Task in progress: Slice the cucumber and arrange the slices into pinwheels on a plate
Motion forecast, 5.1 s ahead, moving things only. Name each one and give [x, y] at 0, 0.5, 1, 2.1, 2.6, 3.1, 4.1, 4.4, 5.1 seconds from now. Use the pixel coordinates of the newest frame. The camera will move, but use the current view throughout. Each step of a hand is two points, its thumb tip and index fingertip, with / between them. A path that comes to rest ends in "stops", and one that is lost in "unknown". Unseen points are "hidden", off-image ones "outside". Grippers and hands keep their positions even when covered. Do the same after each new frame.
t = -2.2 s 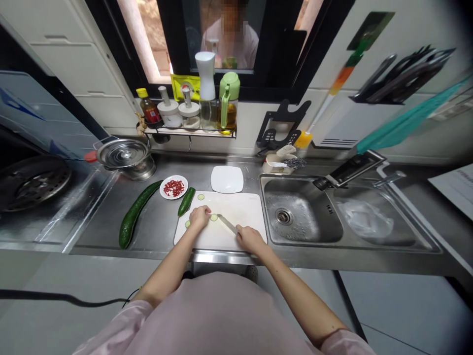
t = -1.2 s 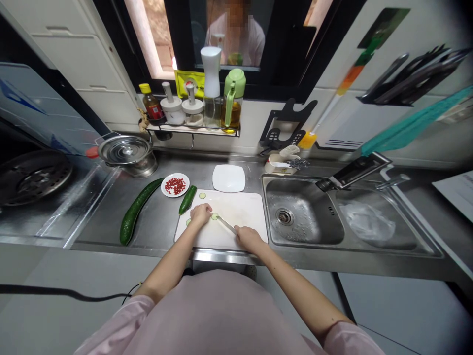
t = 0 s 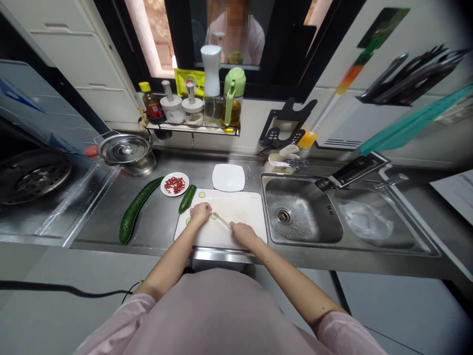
kitchen knife with black handle: [228, 226] [228, 225] [228, 225] [243, 225] stops
thin cucumber slice: [214, 216] [214, 216] [214, 216] [215, 214] [200, 215] [190, 221] stops
thin cucumber slice: [202, 194] [202, 194] [202, 194] [202, 194] [202, 194] [202, 194] [204, 196] [212, 207] [216, 213]
left hand: [210, 213]/[210, 211] [210, 213]/[211, 211] [210, 212]/[211, 212] [214, 214]/[212, 213] [196, 213]/[197, 212] [188, 216]/[188, 214] [203, 196]/[204, 193] [211, 207]/[211, 204] [210, 211]/[213, 209]
right hand: [237, 230]/[232, 229] [236, 229]/[232, 229] [236, 229]/[232, 228] [248, 232]/[246, 230] stops

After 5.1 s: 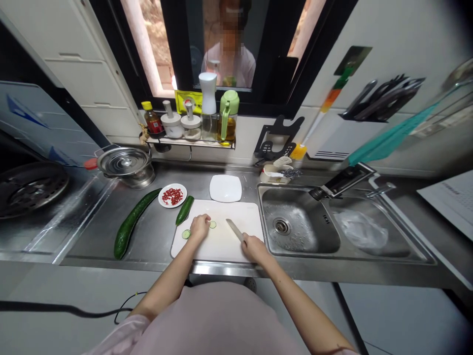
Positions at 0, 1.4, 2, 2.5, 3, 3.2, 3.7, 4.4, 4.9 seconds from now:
kitchen knife with black handle: [239, 235] [229, 237] [229, 236] [227, 235] [226, 235] [226, 234] [225, 233] [232, 240] [235, 240]
right hand: [245, 242]/[243, 240] [237, 244]/[234, 241] [237, 243]/[233, 241] [237, 241]/[232, 239] [235, 238]/[230, 238] [234, 238]/[230, 238] [234, 238]/[230, 237] [242, 246]/[237, 243] [243, 248]/[239, 244]

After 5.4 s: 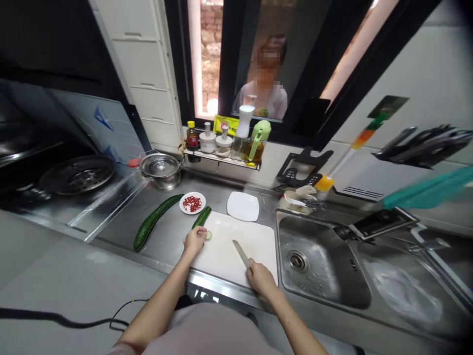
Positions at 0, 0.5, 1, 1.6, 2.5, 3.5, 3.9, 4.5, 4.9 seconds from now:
kitchen knife with black handle: [245, 259] [244, 261] [245, 260] [271, 259] [270, 256] [270, 251] stops
white square plate: [242, 206] [242, 206] [242, 206] [242, 206] [242, 206] [244, 206] [244, 207] [242, 211] [237, 234]
thin cucumber slice: [208, 236] [198, 242] stops
left hand: [205, 233]/[205, 232] [195, 240]/[196, 238] [194, 241]/[196, 239] [198, 238]/[198, 236] [216, 235]/[217, 233] [228, 206]/[227, 203] [227, 207]/[228, 206] [223, 211]/[225, 209] [216, 232]/[217, 231]
right hand: [251, 270]/[248, 266] [250, 269]/[248, 267] [250, 270]/[248, 267] [267, 248]/[268, 246] [268, 248]/[274, 250] [260, 210]/[262, 210] [258, 212]/[259, 212] [258, 216]/[258, 216] [254, 240]/[255, 240]

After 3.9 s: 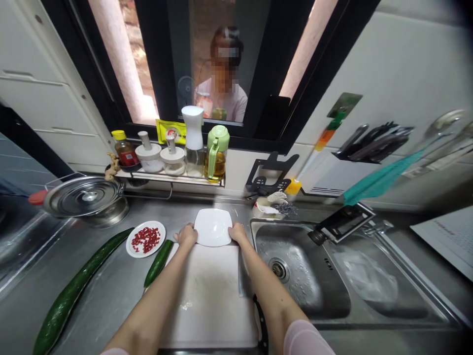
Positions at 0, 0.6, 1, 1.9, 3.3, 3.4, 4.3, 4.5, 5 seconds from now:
white square plate: [214, 227] [210, 236] [205, 275] [199, 305] [197, 312] stops
thin cucumber slice: [150, 316] [150, 316] [150, 316] [150, 316] [148, 312] [147, 313] [164, 307] [184, 310] [188, 316]
left hand: [193, 231]/[195, 228] [188, 241]/[190, 236] [179, 279]/[180, 273] [173, 307]/[173, 302] [151, 303]/[147, 299] [152, 303]/[148, 300] [170, 291]/[170, 285] [186, 296]/[185, 286] [188, 289]/[190, 281]
right hand: [231, 228]/[232, 227] [230, 236]/[231, 235] [229, 271]/[230, 270] [225, 297]/[227, 295] [229, 292]/[231, 286] [228, 293]/[230, 287] [213, 289]/[212, 286] [195, 292]/[194, 288] [198, 295]/[195, 295]

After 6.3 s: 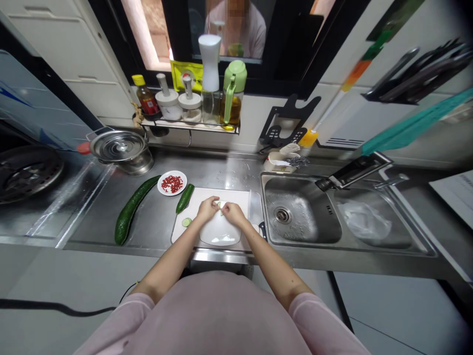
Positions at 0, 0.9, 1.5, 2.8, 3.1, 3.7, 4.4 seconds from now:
thin cucumber slice: [186, 222] [186, 222] [186, 222] [187, 222] [187, 222] [187, 222] [212, 217]
left hand: [218, 207]/[219, 199] [218, 206]/[221, 200] [218, 205]/[220, 200] [183, 222]/[180, 219] [185, 222]/[182, 221] [184, 222]/[183, 220] [210, 216]/[208, 208]
right hand: [224, 209]/[223, 212] [224, 208]/[224, 209] [224, 209]/[223, 209] [240, 211]/[240, 212] [238, 214]/[237, 215] [236, 215]/[236, 217] [217, 213]/[216, 213]

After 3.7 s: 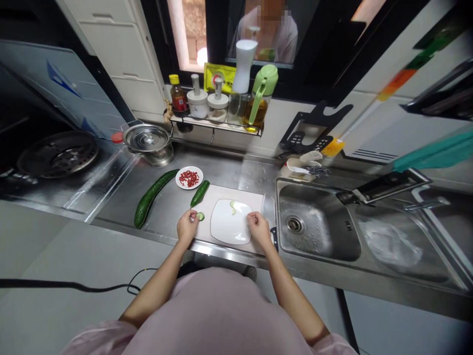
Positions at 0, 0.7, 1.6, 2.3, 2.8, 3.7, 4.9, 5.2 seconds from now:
thin cucumber slice: [200, 216] [227, 214] [234, 205] stops
left hand: [197, 216]/[196, 214] [225, 213]/[223, 205] [232, 206]/[229, 199] [234, 207]/[229, 198] [233, 208]/[228, 199] [229, 209]/[228, 205] stops
right hand: [249, 216]/[248, 218] [231, 211]/[231, 211] [237, 208]/[236, 211] [235, 210]/[237, 212] [234, 210]/[235, 212] [235, 207]/[237, 208] [235, 206]/[236, 205] [236, 205]/[238, 204]

